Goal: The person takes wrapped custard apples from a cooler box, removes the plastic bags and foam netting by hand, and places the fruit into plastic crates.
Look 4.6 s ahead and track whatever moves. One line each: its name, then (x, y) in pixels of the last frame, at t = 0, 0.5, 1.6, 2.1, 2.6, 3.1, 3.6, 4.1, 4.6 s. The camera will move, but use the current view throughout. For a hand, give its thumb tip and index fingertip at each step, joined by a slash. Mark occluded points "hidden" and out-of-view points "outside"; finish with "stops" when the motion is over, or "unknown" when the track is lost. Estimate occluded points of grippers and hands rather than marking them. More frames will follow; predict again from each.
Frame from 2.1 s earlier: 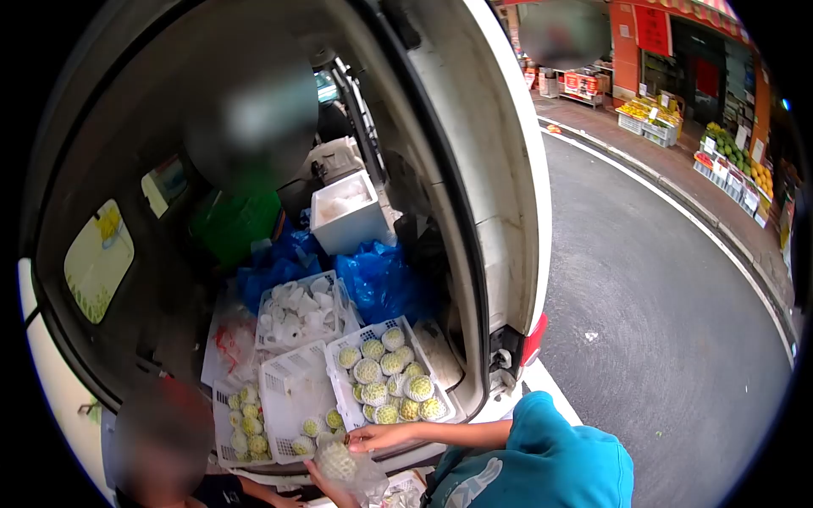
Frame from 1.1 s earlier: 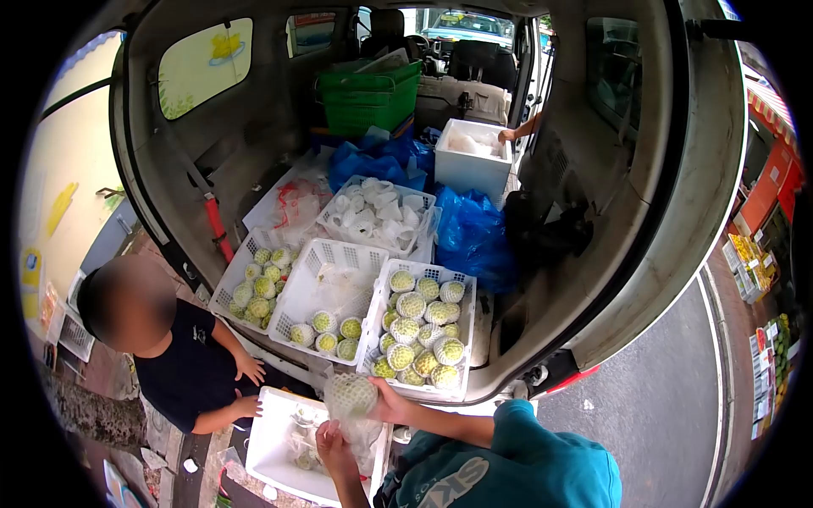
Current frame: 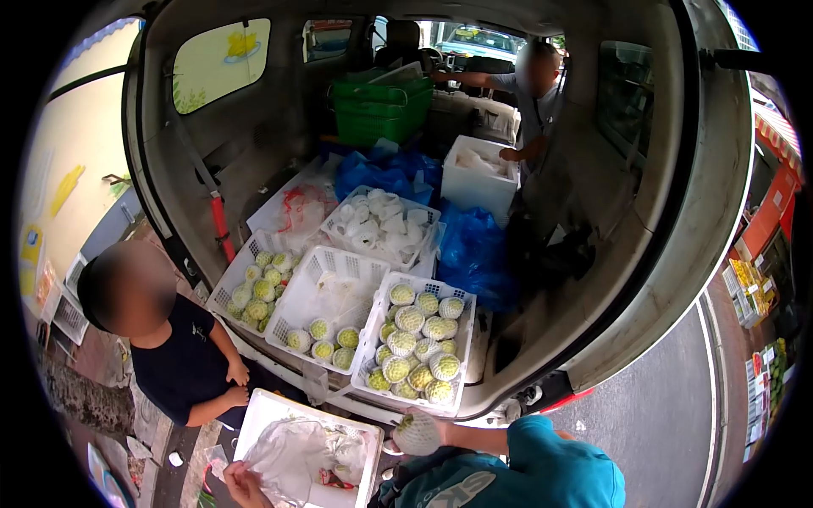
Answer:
custard apple in white foam net: (417, 433) (399, 416) (328, 429) (332, 438) (335, 433) (342, 433) (342, 430) (324, 436) (314, 436)
clear plastic bag: (285, 457) (309, 456) hidden hidden hidden hidden hidden hidden hidden
left hand: (244, 468)/(242, 463) (334, 472)/(324, 462) (306, 441)/(310, 443) (314, 444)/(310, 443) (315, 443)/(315, 443) (322, 437)/(318, 434) (319, 443)/(312, 440) (306, 443)/(323, 425) (297, 446)/(305, 430)
right hand: (404, 409)/(394, 433) (398, 393)/(380, 406) (331, 433)/(329, 408) (333, 442)/(359, 436) (340, 442)/(358, 428) (337, 434)/(343, 416) (336, 433)/(342, 410) (340, 458)/(314, 429) (329, 439)/(322, 400)

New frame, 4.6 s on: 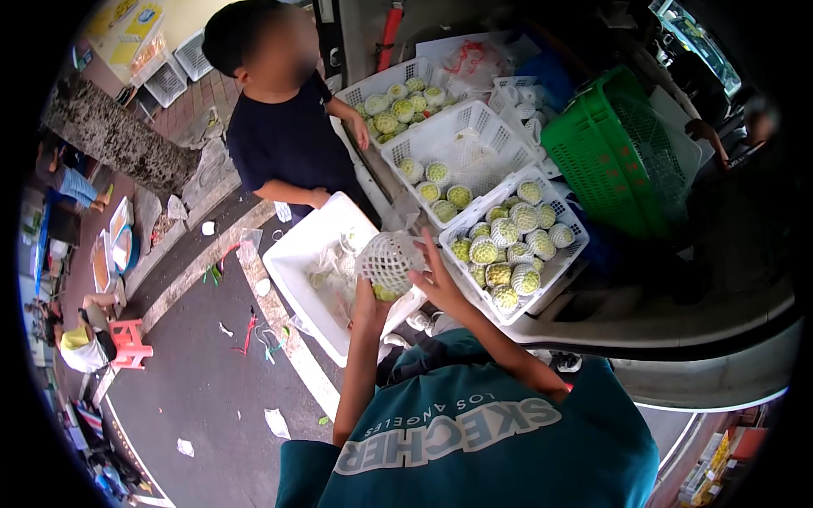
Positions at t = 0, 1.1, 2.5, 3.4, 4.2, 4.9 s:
custard apple in white foam net: (390, 264) (421, 240) (422, 261) (443, 148) (426, 161) hidden
left hand: (365, 265)/(381, 253) (391, 238)/(404, 224) (395, 255)/(422, 249) (422, 348)/(425, 348) (422, 360)/(427, 363) (311, 343)/(302, 349)
right hand: (407, 276)/(425, 234) (416, 270)/(436, 218) (434, 269)/(448, 244) (445, 162)/(450, 138) (428, 164)/(422, 147) (377, 315)/(375, 313)

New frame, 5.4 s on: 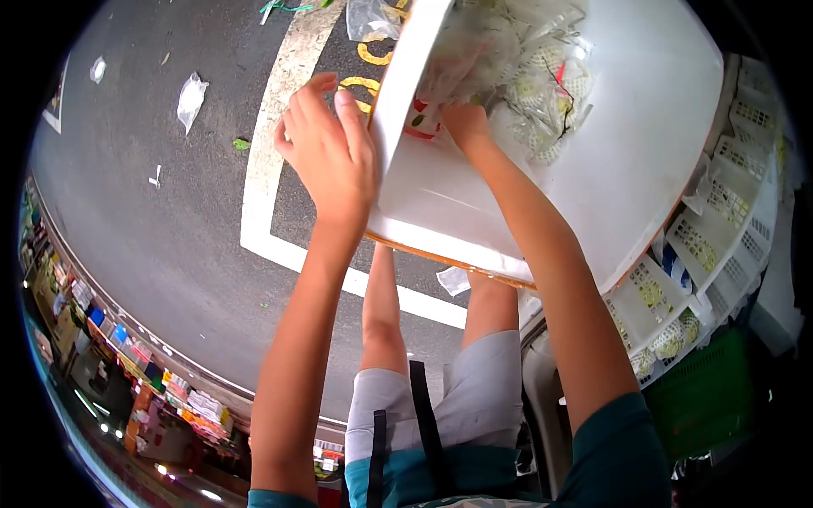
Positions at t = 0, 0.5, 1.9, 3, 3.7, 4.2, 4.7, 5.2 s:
custard apple in white foam net: hidden hidden (697, 422) (683, 484) (693, 503) hidden hidden hidden
clear plastic bag: hidden hidden (701, 419) (700, 476) hidden hidden hidden hidden
red plastic tie: hidden hidden (637, 374) hidden hidden (619, 387) stops
left hand: (345, 94)/(333, 80) (349, 95)/(344, 85) (606, 418)/(618, 413) (698, 466)/(665, 428) unknown
right hand: (451, 117)/(450, 116) (451, 111)/(450, 108) (703, 423)/(703, 418) outside outside/(697, 465) unknown

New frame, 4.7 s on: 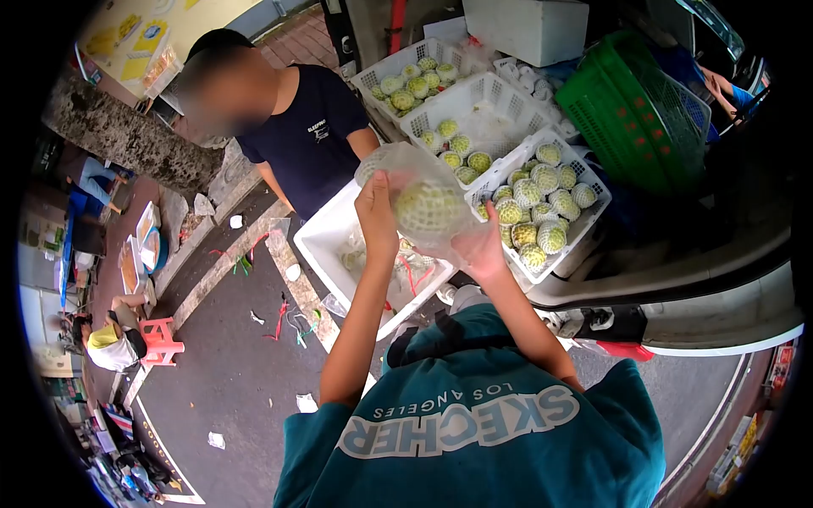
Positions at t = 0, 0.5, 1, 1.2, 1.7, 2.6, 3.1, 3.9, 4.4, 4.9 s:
custard apple in white foam net: (428, 211) (425, 242) (420, 263) (435, 261) (418, 239) (422, 222) (401, 236) (385, 233) (384, 228) (384, 245)
clear plastic bag: (424, 203) (410, 207) (336, 199) (325, 211) hidden hidden hidden hidden hidden hidden
left hand: (378, 171)/(404, 174) (369, 161)/(395, 169) (266, 166)/(294, 162) (290, 198)/(305, 200) (426, 251)/(410, 213) (407, 240)/(395, 209) (370, 232)/(377, 222) (357, 224)/(384, 211) (358, 218)/(386, 207) (358, 234)/(382, 225)
right hand: (497, 200)/(447, 195) (455, 206)/(406, 209) (428, 229)/(394, 236) (446, 234)/(419, 238) (436, 216)/(415, 225) (422, 216)/(439, 206) (394, 246)/(415, 213) (408, 227)/(400, 223) (400, 239)/(399, 212) (404, 226)/(404, 223)

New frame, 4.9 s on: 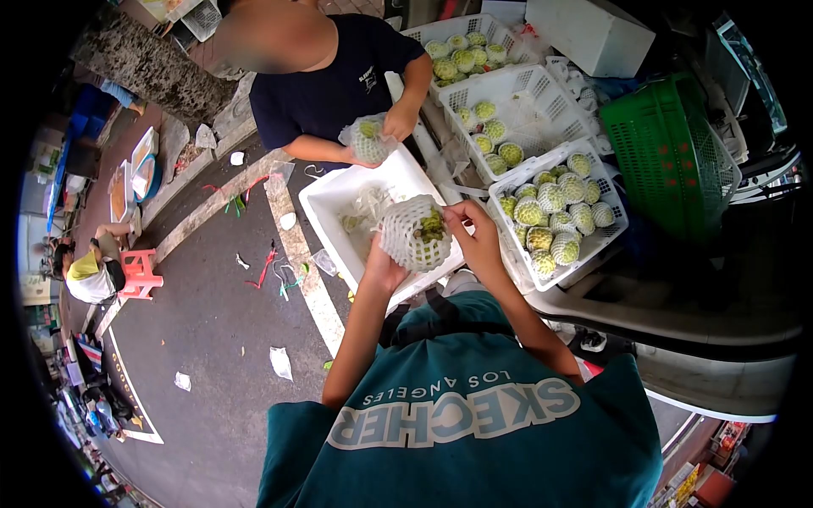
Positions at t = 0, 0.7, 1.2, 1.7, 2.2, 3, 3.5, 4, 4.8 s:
custard apple in white foam net: (417, 232) (432, 222) (437, 228) (441, 232) (482, 236) (518, 202) (543, 122) (527, 129) hidden
left hand: (388, 213)/(416, 208) (392, 206)/(418, 199) (417, 214)/(411, 208) (415, 213)/(420, 208) (415, 207)/(425, 199) (460, 206)/(480, 204) (447, 205)/(433, 199) (393, 281)/(384, 275) (340, 283)/(339, 290)
right hand: (446, 219)/(446, 214) (451, 215)/(454, 199) (437, 236)/(459, 197) (432, 239)/(459, 198) (497, 214)/(463, 213) (487, 238)/(511, 193) (524, 154)/(535, 142) (522, 151)/(535, 138) (409, 264)/(413, 249)

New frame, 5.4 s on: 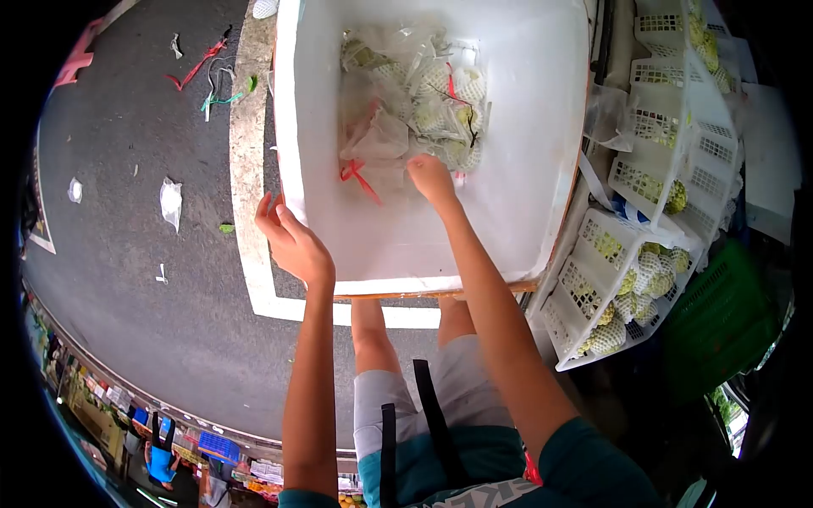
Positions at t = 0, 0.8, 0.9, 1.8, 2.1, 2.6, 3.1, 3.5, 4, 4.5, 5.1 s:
netted custard apple in clear bag: (429, 157) (433, 164) (445, 172) (572, 414) hidden hidden outside (451, 495) (499, 504) (390, 491) outside
dark twist tie: hidden hidden hidden hidden hidden hidden hidden hidden hidden (730, 461) outside
left hand: (277, 206)/(270, 197) (288, 204)/(279, 195) (289, 206)/(277, 195) (430, 473)/(523, 319) unknown
right hand: (409, 161)/(411, 164) (447, 174)/(450, 185) (449, 192)/(452, 202) outside unknown

